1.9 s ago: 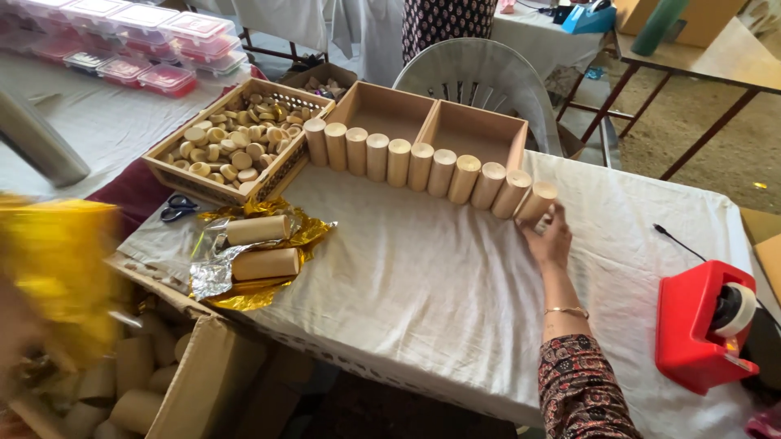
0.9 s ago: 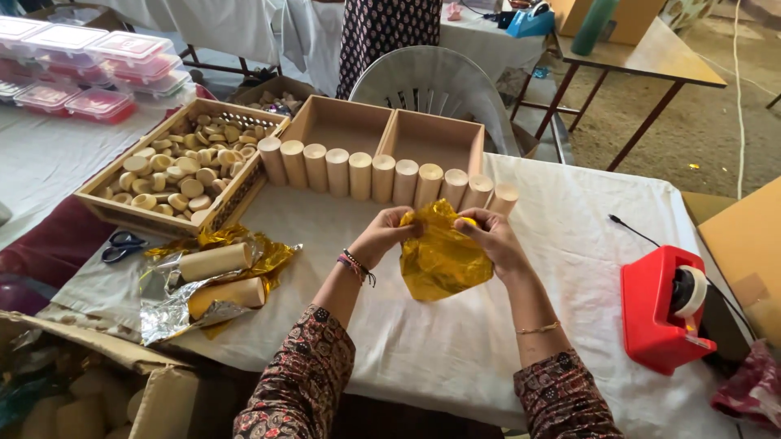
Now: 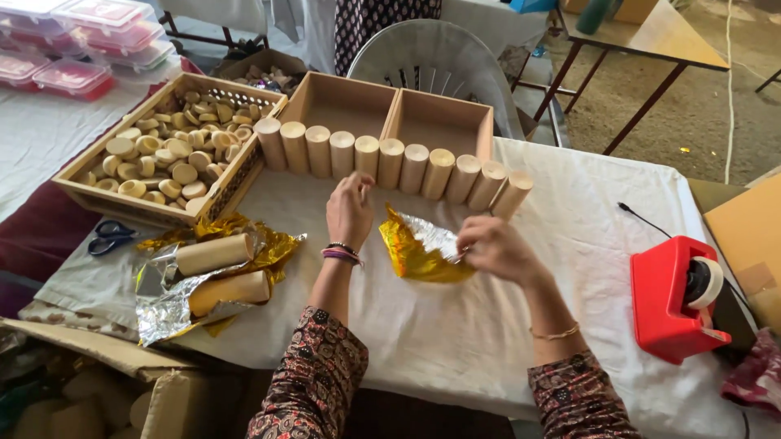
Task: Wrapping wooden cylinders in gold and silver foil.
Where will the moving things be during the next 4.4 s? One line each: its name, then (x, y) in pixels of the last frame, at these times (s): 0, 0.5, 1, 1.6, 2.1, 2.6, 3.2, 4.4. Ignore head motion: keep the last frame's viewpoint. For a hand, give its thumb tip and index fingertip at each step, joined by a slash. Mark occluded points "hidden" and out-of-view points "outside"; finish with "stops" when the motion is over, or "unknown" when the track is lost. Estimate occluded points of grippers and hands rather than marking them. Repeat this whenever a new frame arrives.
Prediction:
gold and silver foil sheet: (422, 249) (438, 208) (445, 235) (448, 253) (458, 244) (456, 240) (457, 220) (462, 221)
wooden cylinder: (511, 195) (511, 195) (511, 195) (511, 195) (511, 195) (533, 178) (441, 250) (451, 262)
left hand: (369, 186)/(369, 186) (407, 208)/(401, 197) (438, 258)/(447, 261) (435, 232)/(438, 223) (441, 289)/(443, 226) (443, 290)/(443, 225) (432, 279)/(432, 219) (428, 272)/(428, 255)
right hand: (466, 249)/(461, 250) (485, 202)/(481, 197) (495, 197)/(491, 202) (438, 287)/(439, 222) (513, 192)/(553, 170) (511, 190)/(539, 170) (449, 272)/(438, 238) (460, 278)/(452, 247)

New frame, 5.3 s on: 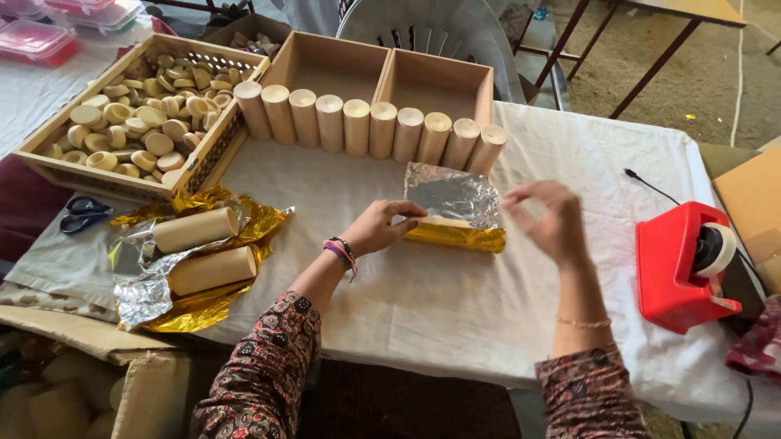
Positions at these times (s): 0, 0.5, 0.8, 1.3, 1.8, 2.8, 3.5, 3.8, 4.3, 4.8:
gold and silver foil sheet: (453, 210) (445, 200) (443, 201) (433, 204) (444, 210) (420, 221) (423, 209) (415, 211) (427, 214) (441, 206)
wooden cylinder: (442, 223) (431, 223) (431, 227) (429, 224) (444, 223) (426, 225) (423, 209) (419, 211) (428, 214) (437, 207)
left hand: (417, 224)/(425, 213) (418, 219)/(407, 206) (417, 220)/(405, 205) (409, 201)/(405, 195) (424, 233)/(424, 211) (398, 186)/(396, 177) (418, 223)/(418, 201) (412, 220)/(413, 190) (418, 230)/(419, 199) (419, 225)/(415, 200)
right hand: (500, 209)/(504, 203) (443, 244)/(436, 223) (435, 245)/(425, 217) (430, 226)/(430, 211) (467, 210)/(468, 185) (439, 228)/(428, 212) (426, 213)/(425, 200) (424, 209)/(422, 199) (429, 196)/(423, 192) (498, 186)/(491, 182)

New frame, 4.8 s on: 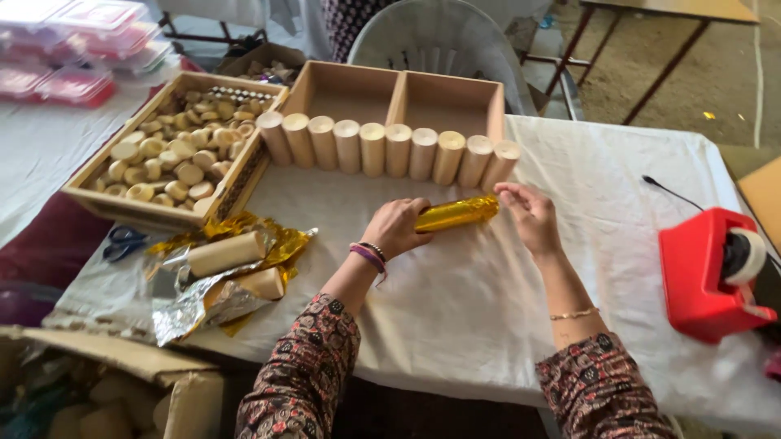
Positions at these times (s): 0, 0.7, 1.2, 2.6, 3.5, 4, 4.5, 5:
gold and silver foil sheet: (451, 215) (449, 174) (475, 179) (438, 214) (451, 228) (455, 230) (447, 227) (447, 218)
wooden cylinder: (447, 216) (443, 181) (470, 188) (446, 219) (456, 229) (458, 232) (452, 230) (454, 222)
left hand: (431, 235)/(425, 211) (436, 215)/(429, 194) (465, 226)/(457, 201) (428, 208)/(428, 192) (432, 225)/(434, 219) (433, 214)/(436, 206) (387, 188)/(399, 171) (231, 136)/(222, 137)
right hand: (505, 192)/(498, 188) (496, 191)/(491, 179) (466, 214)/(465, 188) (437, 238)/(450, 201) (446, 248)/(448, 212) (446, 250)/(449, 215) (442, 248)/(448, 209) (441, 238)/(452, 202)

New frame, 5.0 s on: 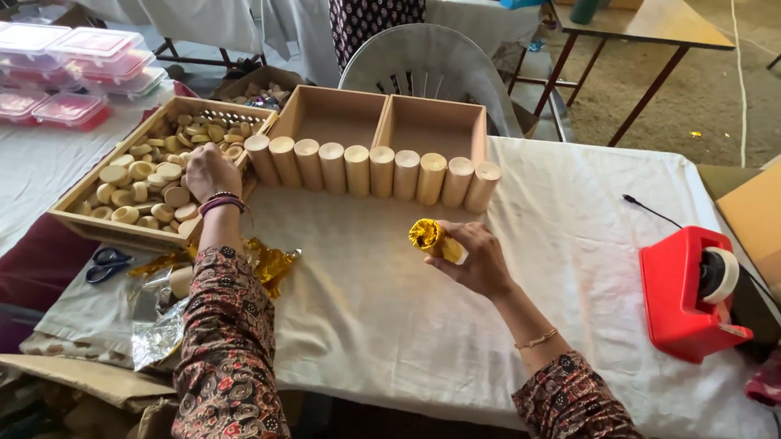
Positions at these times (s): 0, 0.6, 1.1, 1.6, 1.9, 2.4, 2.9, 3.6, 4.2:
gold and silver foil sheet: (433, 240) (446, 229) (455, 229) (454, 237) (448, 242) (445, 237) (455, 224) (434, 92) (423, 100)
wooden cylinder: (439, 244) (448, 233) (457, 232) (456, 240) (451, 244) (447, 238) (455, 226) (434, 92) (423, 100)
round wooden cap: hidden hidden (441, 218) (439, 226) (434, 233) (441, 234) (455, 219) (444, 74) (426, 91)
left hand: (223, 155)/(215, 155) (308, 177)/(314, 157) (435, 215)/(437, 205) (440, 220)/(444, 212) (434, 230)/(432, 221) (440, 226)/(443, 221) (429, 202)/(438, 202) (466, 259)/(461, 245) (462, 272)/(452, 269)
right hand: (427, 260)/(438, 224) (435, 251)/(447, 215) (440, 249)/(451, 215) (437, 252)/(449, 218) (435, 258)/(446, 222) (436, 257)/(446, 221) (440, 242)/(455, 212) (418, 99)/(449, 80) (410, 112)/(432, 98)

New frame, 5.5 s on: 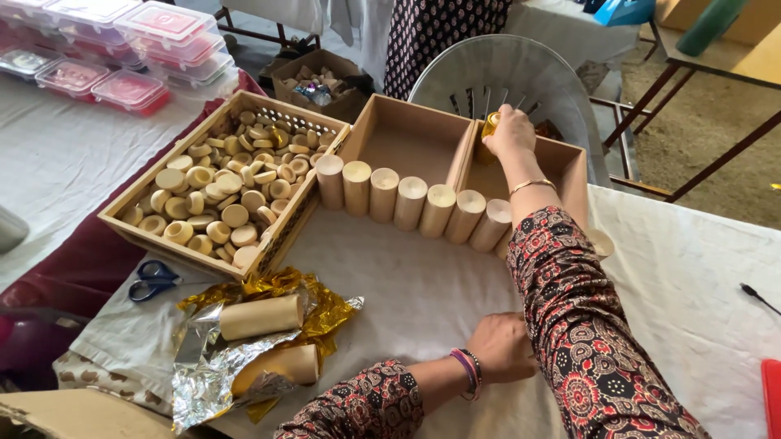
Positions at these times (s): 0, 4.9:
wooden cylinder: (597, 246) (568, 305)
right hand: (482, 142)/(501, 116) (556, 319)/(580, 283)

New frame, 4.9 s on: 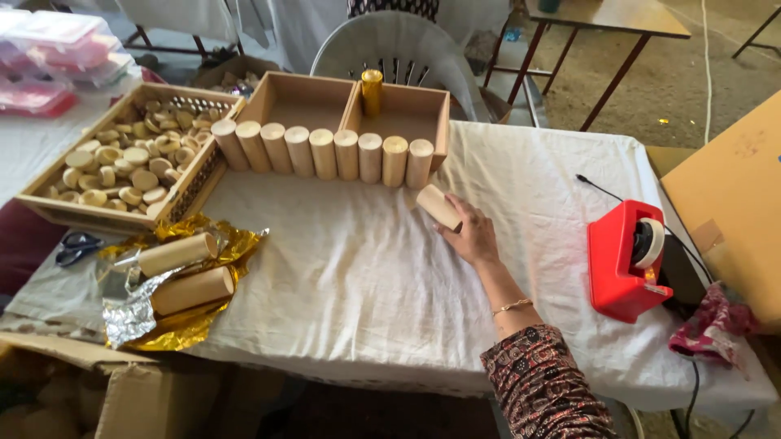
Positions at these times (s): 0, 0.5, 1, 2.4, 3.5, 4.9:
wooden cylinder: (439, 209) (437, 211) hidden hidden (420, 197) (420, 197)
gold and silver foil sheet: hidden (380, 210) (418, 218) (402, 226) (387, 238) (406, 216)
right hand: (434, 223)/(448, 190) (434, 228)/(447, 194) (427, 220)/(426, 204) (432, 215)/(441, 191) (418, 217)/(426, 217) (446, 207)/(453, 199)

